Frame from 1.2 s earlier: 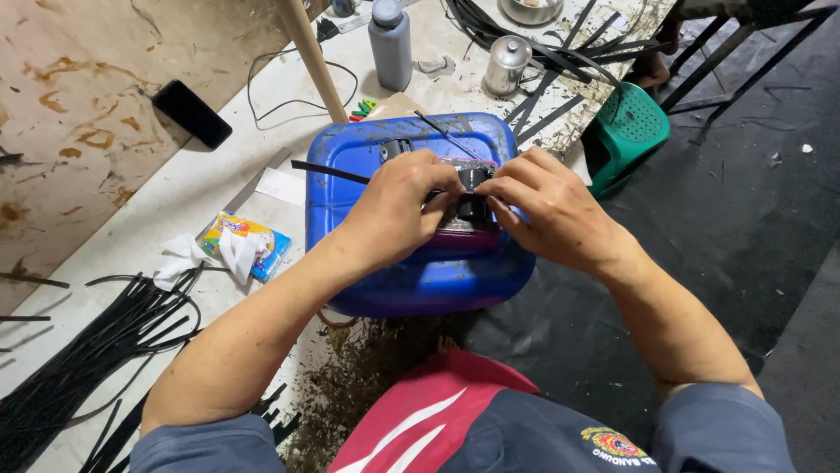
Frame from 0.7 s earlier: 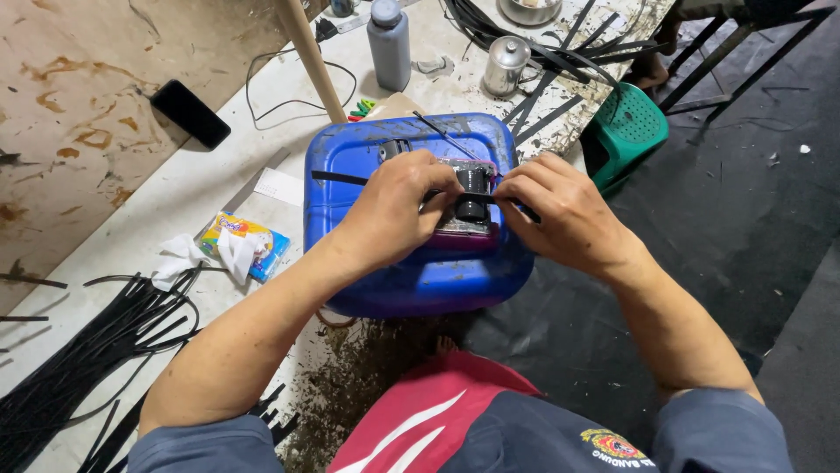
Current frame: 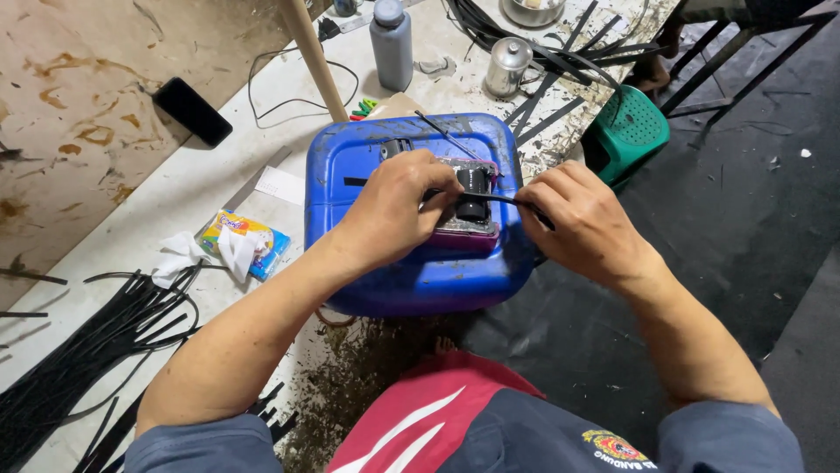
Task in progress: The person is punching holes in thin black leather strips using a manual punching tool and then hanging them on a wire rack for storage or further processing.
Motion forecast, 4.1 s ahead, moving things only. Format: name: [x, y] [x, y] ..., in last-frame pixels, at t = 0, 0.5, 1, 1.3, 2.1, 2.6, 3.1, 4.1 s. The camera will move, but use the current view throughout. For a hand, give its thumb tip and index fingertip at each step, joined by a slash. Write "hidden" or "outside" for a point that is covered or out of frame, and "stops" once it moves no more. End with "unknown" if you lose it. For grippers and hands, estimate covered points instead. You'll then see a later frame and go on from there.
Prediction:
thin black leather strip: [462, 194] [464, 197] [473, 197] [476, 195] [492, 199] [505, 201] [519, 202] [561, 218]
left hand: [450, 197]/[455, 204] [448, 197]/[454, 205] [451, 199]/[456, 203] [450, 200]/[455, 202] [446, 195]/[452, 201] [441, 198]/[469, 187] [462, 195]/[472, 180] [494, 203]/[511, 180]
right hand: [516, 203]/[519, 199] [486, 199]/[490, 196] [520, 202]/[500, 193] [533, 203]/[495, 197] [556, 208]/[519, 202] [577, 214]/[539, 206] [598, 218]/[555, 211] [645, 236]/[606, 221]

